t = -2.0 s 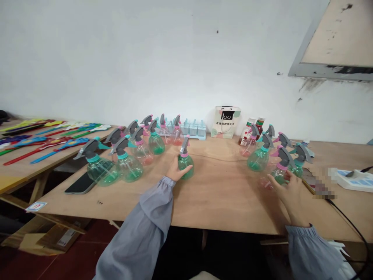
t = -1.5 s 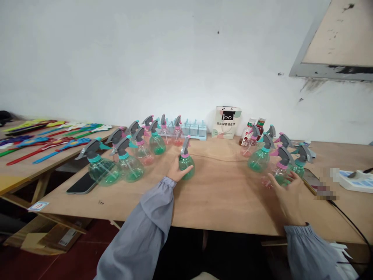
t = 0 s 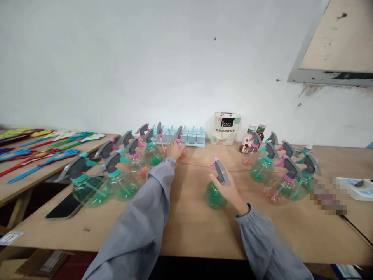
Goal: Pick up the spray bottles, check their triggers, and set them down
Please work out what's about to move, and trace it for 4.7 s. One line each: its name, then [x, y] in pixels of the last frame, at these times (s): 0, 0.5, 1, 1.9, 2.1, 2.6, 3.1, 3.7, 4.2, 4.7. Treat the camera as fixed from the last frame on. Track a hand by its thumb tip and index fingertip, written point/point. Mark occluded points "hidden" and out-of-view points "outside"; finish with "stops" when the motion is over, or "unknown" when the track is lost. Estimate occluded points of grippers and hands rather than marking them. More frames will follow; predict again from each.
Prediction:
green spray bottle with pink collar: [216, 188] [210, 194] [209, 199] [211, 203] [209, 203] [210, 197] [228, 176] [229, 173] [234, 154] [234, 153]
pink spray bottle: [179, 147] [182, 176] [181, 178] stops
left hand: [182, 146]/[177, 144] [189, 184]/[181, 170] stops
right hand: [210, 174]/[211, 164] [211, 169]/[206, 166] [212, 175]/[207, 171] [214, 177]/[210, 176] [212, 178]/[208, 172] [215, 170]/[212, 167] [226, 157]/[228, 155] [224, 180]/[235, 167] [228, 156]/[240, 154] [231, 155]/[241, 155]

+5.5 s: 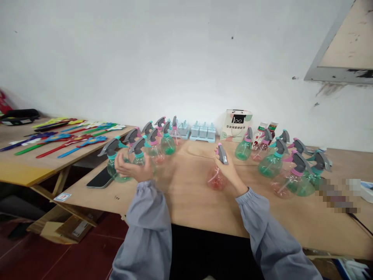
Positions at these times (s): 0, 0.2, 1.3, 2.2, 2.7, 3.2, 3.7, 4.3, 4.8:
pink spray bottle: [217, 174] [219, 174] [217, 175] [217, 175] [225, 170] [251, 167] [252, 164] [255, 160] [255, 160]
green spray bottle with teal collar: [140, 159] [149, 158] [193, 162] [192, 161] [192, 162] [192, 161] [193, 161] stops
left hand: [147, 153]/[123, 151] [159, 156]/[142, 153] [199, 164]/[189, 151] [199, 164]/[189, 151] [199, 164]/[189, 151] [198, 164]/[191, 151] [199, 164]/[191, 151] [199, 164]/[191, 151] [200, 167]/[194, 152]
right hand: [214, 157]/[215, 148] [215, 158]/[216, 149] [224, 158]/[224, 154] [227, 159]/[226, 155] [232, 154]/[234, 153] [252, 148]/[253, 151] [247, 158]/[263, 153] [247, 161]/[267, 155] [193, 159]/[205, 144]

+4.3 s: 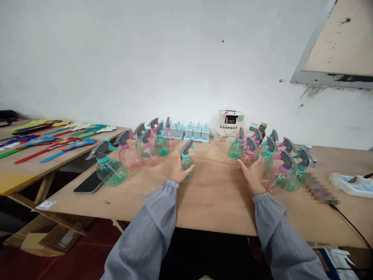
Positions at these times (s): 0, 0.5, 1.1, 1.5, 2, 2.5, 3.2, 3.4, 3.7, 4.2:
green spray bottle with teal collar: [186, 162] [189, 163] [208, 172] [209, 173] [207, 170] [207, 171] [208, 174] [208, 172] [207, 174] [220, 171]
pink spray bottle: [149, 152] [149, 152] [168, 156] [178, 158] [185, 159] stops
right hand: [239, 159]/[257, 153] [186, 159]/[199, 144] [211, 154]/[211, 150] [213, 155]/[214, 151] [211, 153]/[211, 148] [215, 153]/[214, 150] [216, 156]/[215, 152] [217, 156]/[218, 153] [215, 156]/[215, 153] [227, 147]/[226, 151]

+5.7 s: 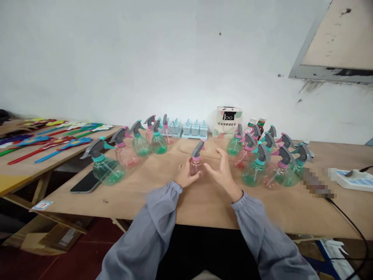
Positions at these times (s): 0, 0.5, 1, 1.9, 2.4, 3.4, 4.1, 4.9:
pink spray bottle: [195, 164] [207, 168] [204, 169] [206, 170] [205, 170] [206, 171] [217, 160] [217, 144]
green spray bottle with teal collar: [159, 140] [159, 140] [160, 141] [183, 163] stops
left hand: [199, 172]/[194, 157] [172, 146]/[163, 138] [166, 140]/[154, 133] [188, 163]/[179, 154] stops
right hand: [208, 162]/[217, 149] [202, 151]/[207, 141] [208, 150]/[209, 146] [212, 151]/[211, 148] [211, 152]/[209, 147] [213, 153]/[211, 151] [211, 147]/[215, 147] [211, 150]/[224, 143]

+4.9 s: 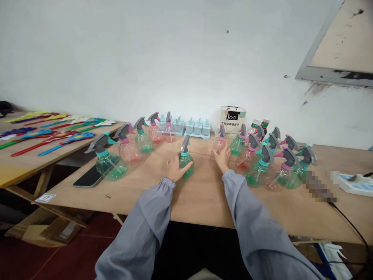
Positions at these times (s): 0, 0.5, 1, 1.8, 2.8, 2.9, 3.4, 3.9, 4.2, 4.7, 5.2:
green spray bottle with teal collar: [185, 161] [186, 162] [194, 165] [206, 171] [207, 171] [206, 170] [205, 175] [203, 179] [205, 177] [206, 175] [223, 162]
pink spray bottle: [169, 130] [169, 130] [169, 130] [169, 129] [176, 162] [179, 164] stops
left hand: [190, 162]/[181, 153] [191, 163]/[182, 153] [196, 167]/[192, 157] [176, 127]/[168, 120] [181, 164]/[179, 156] [185, 167]/[182, 158] stops
right hand: [213, 150]/[227, 143] [216, 144]/[229, 143] [197, 157]/[206, 142] [203, 161]/[207, 147] [208, 153]/[208, 148] [209, 152]/[208, 149] [211, 155]/[209, 153] [210, 157]/[208, 154] [212, 156]/[209, 154] [213, 155]/[210, 155] [225, 145]/[229, 152]

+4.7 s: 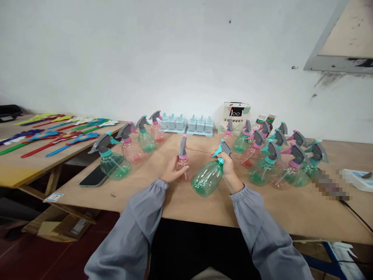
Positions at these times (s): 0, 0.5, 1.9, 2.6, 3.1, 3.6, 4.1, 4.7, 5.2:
green spray bottle with teal collar: [209, 174] [227, 160] [232, 153] [235, 151] stops
pink spray bottle: [182, 163] [182, 163] [183, 163] [206, 171] [212, 169] [213, 173] stops
green spray bottle with teal collar: [114, 162] [114, 162] [114, 162] [114, 162] [124, 162] [186, 157] stops
left hand: [188, 166]/[185, 157] [188, 166]/[185, 156] [188, 167]/[186, 157] [174, 162]/[163, 148] [132, 157]/[114, 156] [193, 154]/[186, 149] [193, 158]/[185, 150] stops
right hand: [216, 153]/[213, 153] [228, 142]/[232, 150] [226, 152]/[242, 145] [201, 156]/[204, 144] [212, 149]/[212, 147] [217, 148]/[212, 147] [212, 150]/[208, 148] [214, 153]/[213, 153] [215, 155]/[214, 155]

